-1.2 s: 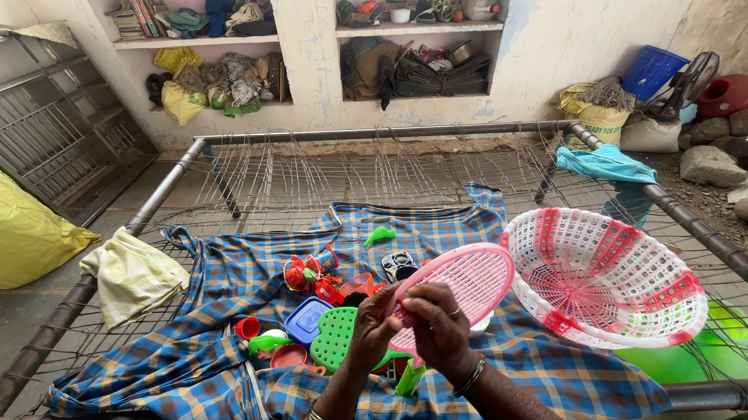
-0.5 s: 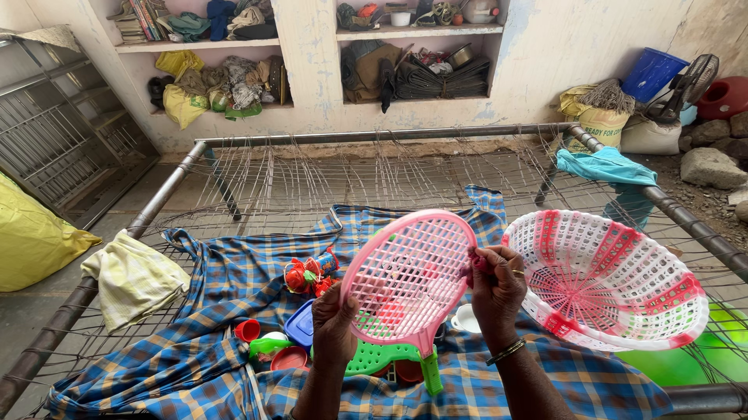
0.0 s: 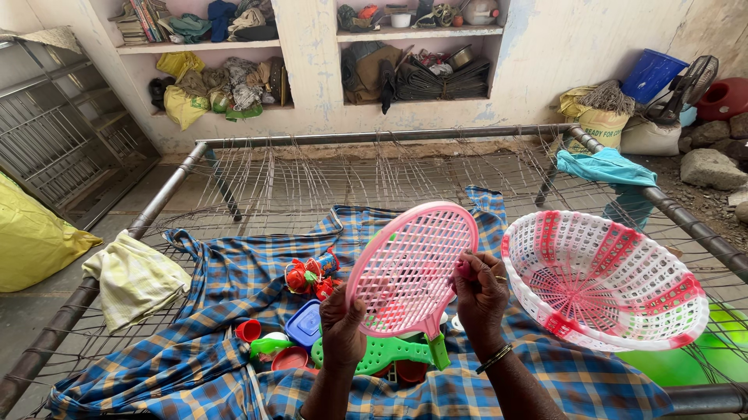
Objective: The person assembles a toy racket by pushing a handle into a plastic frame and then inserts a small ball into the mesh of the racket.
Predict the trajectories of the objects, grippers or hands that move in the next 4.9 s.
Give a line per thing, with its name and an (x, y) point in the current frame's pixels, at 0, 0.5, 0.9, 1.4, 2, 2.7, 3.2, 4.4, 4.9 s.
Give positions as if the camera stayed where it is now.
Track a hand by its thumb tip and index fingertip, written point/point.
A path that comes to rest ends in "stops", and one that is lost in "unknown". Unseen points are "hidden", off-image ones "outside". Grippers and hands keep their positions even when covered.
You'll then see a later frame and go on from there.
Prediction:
pink toy racket with green handle: (413, 272) (434, 280) (460, 290) (436, 302) (439, 300) (448, 293) (438, 294) (422, 281) (436, 282)
small purple balled-up cloth: (464, 271) (441, 288) (413, 322) (482, 276) (468, 281) (411, 316) (466, 285) (409, 320) (439, 305)
left hand: (357, 303)/(357, 282) (385, 314)/(387, 293) (404, 325)/(415, 299) (398, 315)/(396, 299) (403, 319)/(403, 301) (398, 321)/(404, 295) (397, 316)/(397, 291) (392, 324)/(409, 320) (407, 325)/(421, 324)
right hand: (456, 269)/(459, 257) (430, 292)/(435, 280) (410, 330)/(409, 317) (481, 274)/(481, 265) (457, 282)/(463, 269) (400, 330)/(398, 317) (462, 286)/(464, 277) (396, 346)/(397, 331) (437, 311)/(436, 302)

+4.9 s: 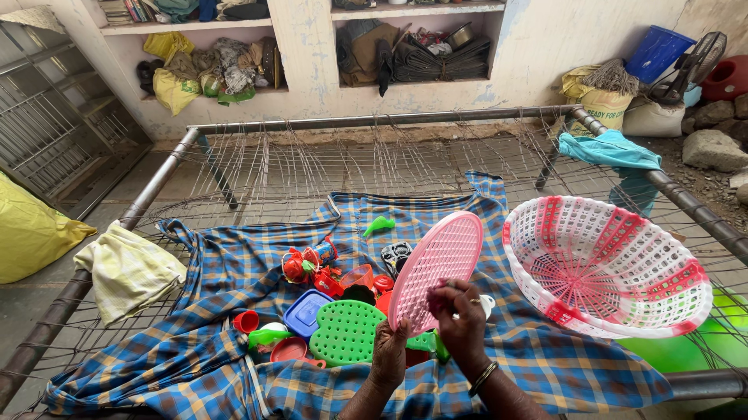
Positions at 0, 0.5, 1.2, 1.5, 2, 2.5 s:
pink toy racket with green handle: (436, 273) (432, 276) (399, 250) (407, 244) (405, 243) (409, 239)
small purple balled-up cloth: (439, 296) (450, 292) (406, 307) (415, 303) (466, 271) (414, 299)
left hand: (406, 318)/(421, 316) (415, 326)/(425, 315) (382, 313)/(407, 296) (385, 312)/(409, 295) (374, 308)/(399, 284) (387, 309)/(407, 293)
right hand: (437, 303)/(436, 293) (446, 295)/(449, 284) (402, 334)/(402, 318) (410, 328)/(415, 311) (465, 276)/(471, 263) (412, 321)/(414, 306)

